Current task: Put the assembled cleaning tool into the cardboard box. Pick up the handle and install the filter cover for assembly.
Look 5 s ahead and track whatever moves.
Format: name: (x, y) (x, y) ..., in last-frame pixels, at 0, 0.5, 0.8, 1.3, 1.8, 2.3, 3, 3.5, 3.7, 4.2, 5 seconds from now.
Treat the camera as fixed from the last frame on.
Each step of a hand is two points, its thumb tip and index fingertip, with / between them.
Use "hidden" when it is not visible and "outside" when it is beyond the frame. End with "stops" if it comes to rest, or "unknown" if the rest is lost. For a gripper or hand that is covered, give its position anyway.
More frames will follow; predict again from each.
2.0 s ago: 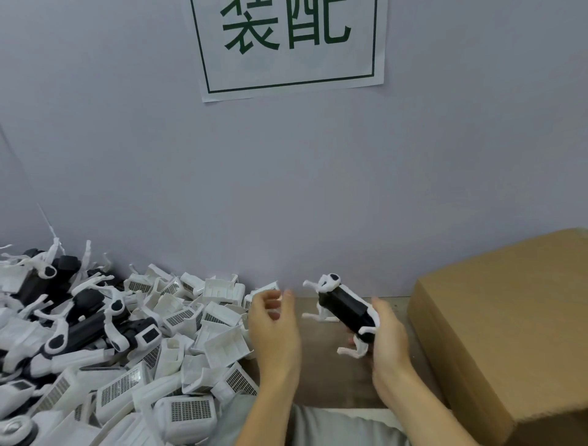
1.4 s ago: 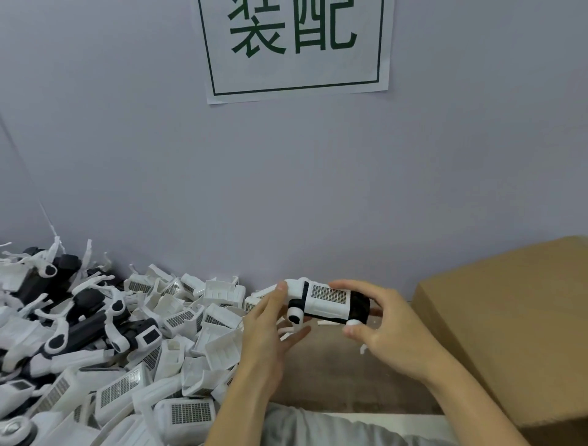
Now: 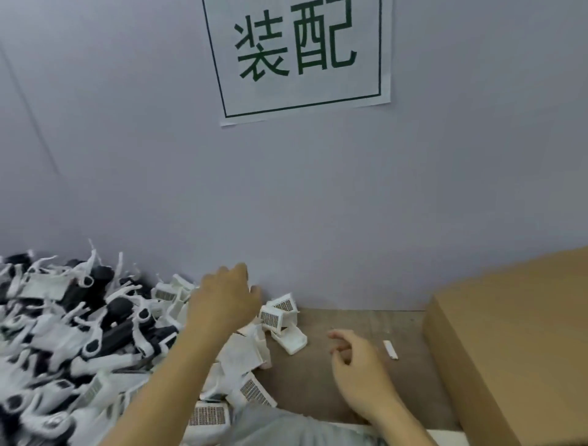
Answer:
black handle body with white legs: (162, 340) (203, 316) (228, 302) (272, 276) (358, 312) (312, 327) (342, 316) (293, 318) (306, 318) (306, 321) (298, 314)
right hand: (335, 352)/(321, 335) (334, 356)/(318, 344) (334, 355)/(318, 344) (343, 314)/(323, 318) (350, 311)/(349, 309) (303, 351)/(302, 319) (349, 308)/(346, 302) (309, 336)/(299, 355) (318, 332)/(309, 332) (322, 345)/(308, 331) (319, 328)/(315, 331)

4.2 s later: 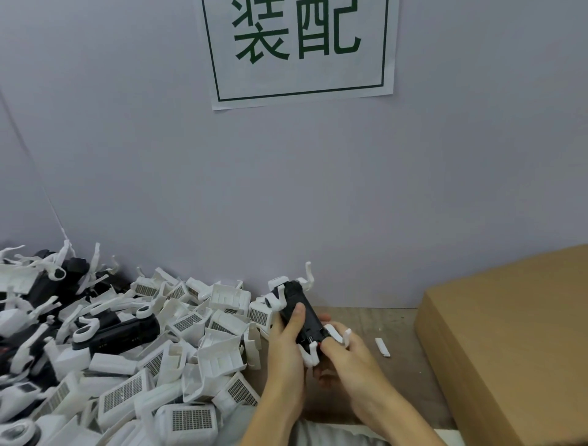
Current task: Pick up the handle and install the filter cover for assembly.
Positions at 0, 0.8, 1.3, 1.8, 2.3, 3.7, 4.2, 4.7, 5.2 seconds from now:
black handle body with white legs: (302, 317) (294, 309) (212, 304) (253, 295) (321, 319) (332, 325) (336, 328) (329, 322) (353, 311)
white grille filter cover: (259, 315) (259, 315) (259, 315) (307, 315) (321, 325) (333, 328) (336, 332) (330, 323) (362, 303)
left hand: (303, 304)/(308, 307) (300, 299)/(303, 297) (217, 270)/(222, 283) (265, 277)/(264, 282) (327, 307)/(338, 308) (329, 304)/(339, 306) (329, 316)/(343, 316) (330, 317)/(336, 313) (291, 286)/(295, 291)
right hand: (318, 342)/(303, 327) (315, 324)/(310, 328) (288, 342)/(302, 333) (312, 319)/(313, 333) (336, 322)/(329, 324) (339, 312)/(319, 314) (339, 314)/(328, 316) (335, 317)/(328, 310) (364, 312)/(354, 317)

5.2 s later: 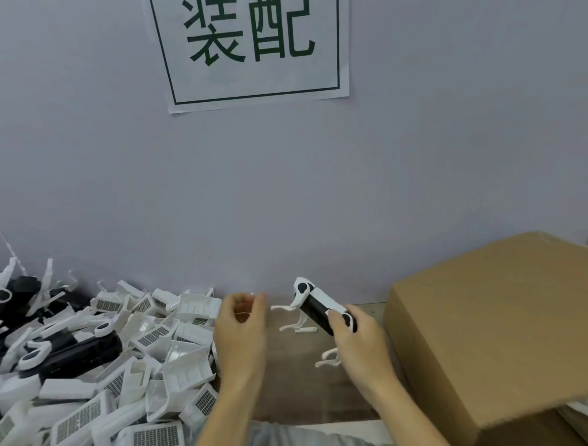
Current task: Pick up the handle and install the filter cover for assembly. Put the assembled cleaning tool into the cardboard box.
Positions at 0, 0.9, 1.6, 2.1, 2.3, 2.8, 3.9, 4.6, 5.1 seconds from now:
black handle body with white legs: (77, 357) (77, 357) (77, 356) (158, 262) (242, 281) (354, 293) (321, 331) (276, 316) (272, 329)
left hand: (259, 290)/(263, 296) (255, 305)/(270, 309) (95, 355)/(94, 316) (157, 247)/(149, 251) (239, 279)/(198, 270) (297, 321)/(301, 307) (317, 343)/(307, 317) (267, 302)/(279, 299) (268, 313)/(281, 316)

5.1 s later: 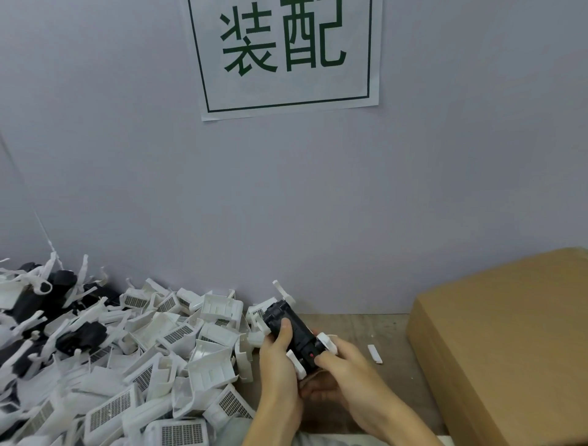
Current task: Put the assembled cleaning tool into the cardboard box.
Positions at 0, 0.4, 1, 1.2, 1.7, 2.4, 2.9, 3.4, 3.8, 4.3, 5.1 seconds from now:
black handle body with white legs: (294, 335) (301, 327) (298, 332) (299, 331) (296, 332) (252, 305) (207, 304) (287, 317) (329, 328) (336, 335) (336, 335)
white grille filter cover: (211, 372) (211, 372) (211, 372) (211, 372) (211, 372) hidden hidden (359, 335) (335, 336) (337, 340) (337, 334)
left hand: (290, 318)/(303, 322) (301, 317)/(303, 315) (298, 320)/(301, 318) (300, 319)/(302, 318) (296, 317)/(299, 316) (273, 285)/(275, 289) (223, 286)/(221, 298) (294, 305)/(288, 301) (335, 322)/(336, 316) (337, 326)/(340, 319) (337, 332)/(344, 320)
right hand: (314, 357)/(295, 342) (313, 348)/(301, 346) (311, 355)/(295, 353) (312, 354)/(299, 355) (313, 358)/(297, 352) (309, 371)/(301, 356) (236, 356)/(227, 349) (354, 336)/(364, 321) (326, 344)/(337, 321) (350, 319)/(331, 321) (345, 325)/(331, 331)

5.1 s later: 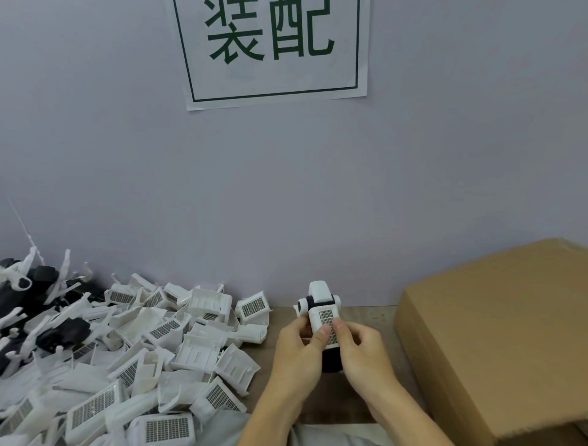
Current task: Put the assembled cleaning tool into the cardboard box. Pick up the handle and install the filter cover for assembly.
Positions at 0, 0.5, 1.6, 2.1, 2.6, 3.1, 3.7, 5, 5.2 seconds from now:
black handle body with white legs: (324, 326) (319, 303) (581, 182) hidden hidden hidden hidden hidden hidden
white grille filter cover: (325, 326) (322, 299) (575, 157) hidden hidden hidden hidden hidden hidden
black handle body with white legs: (63, 335) (63, 335) (63, 335) (63, 335) (61, 341) (125, 256) (336, 310) (331, 334) (331, 333)
left hand: (326, 324)/(332, 312) (291, 291)/(312, 309) (273, 310)/(288, 313) (265, 304)/(273, 299) (77, 342)/(77, 330) (150, 247)/(134, 250) (319, 314)/(328, 326) (322, 350)/(349, 324) (326, 352)/(351, 336)
right hand: (334, 317)/(319, 322) (316, 320)/(321, 307) (539, 212)/(487, 213) (319, 351)/(303, 353) (322, 361)/(305, 360) (322, 352)/(309, 355) (335, 311)/(317, 315) (311, 318)/(330, 296) (307, 316)/(335, 296)

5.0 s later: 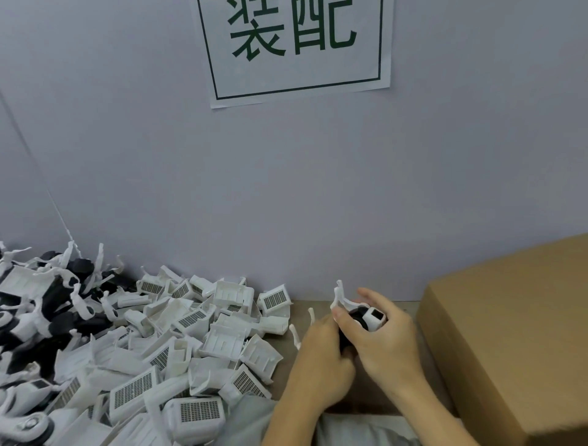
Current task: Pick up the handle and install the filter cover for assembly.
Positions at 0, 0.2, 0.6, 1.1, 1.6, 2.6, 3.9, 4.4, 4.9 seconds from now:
black handle body with white legs: (354, 326) (354, 326) (293, 312) (305, 319) (296, 324) (315, 317) (239, 295) (235, 287) (330, 311)
white grille filter cover: (261, 358) (261, 358) (261, 358) (261, 358) (261, 358) (261, 358) hidden (271, 357) (350, 333)
left hand: (344, 343)/(371, 318) (348, 345)/(373, 330) (275, 290)/(293, 292) (327, 307)/(330, 300) (297, 312)/(305, 302) (303, 304)/(316, 294) (266, 276)/(227, 295) (259, 267)/(215, 273) (341, 315)/(334, 282)
right hand: (333, 311)/(352, 290) (330, 309)/(358, 290) (349, 322)/(336, 334) (319, 328)/(309, 334) (321, 326)/(317, 338) (326, 343)/(317, 320) (305, 360)/(298, 344) (276, 365)/(280, 360) (344, 323)/(354, 275)

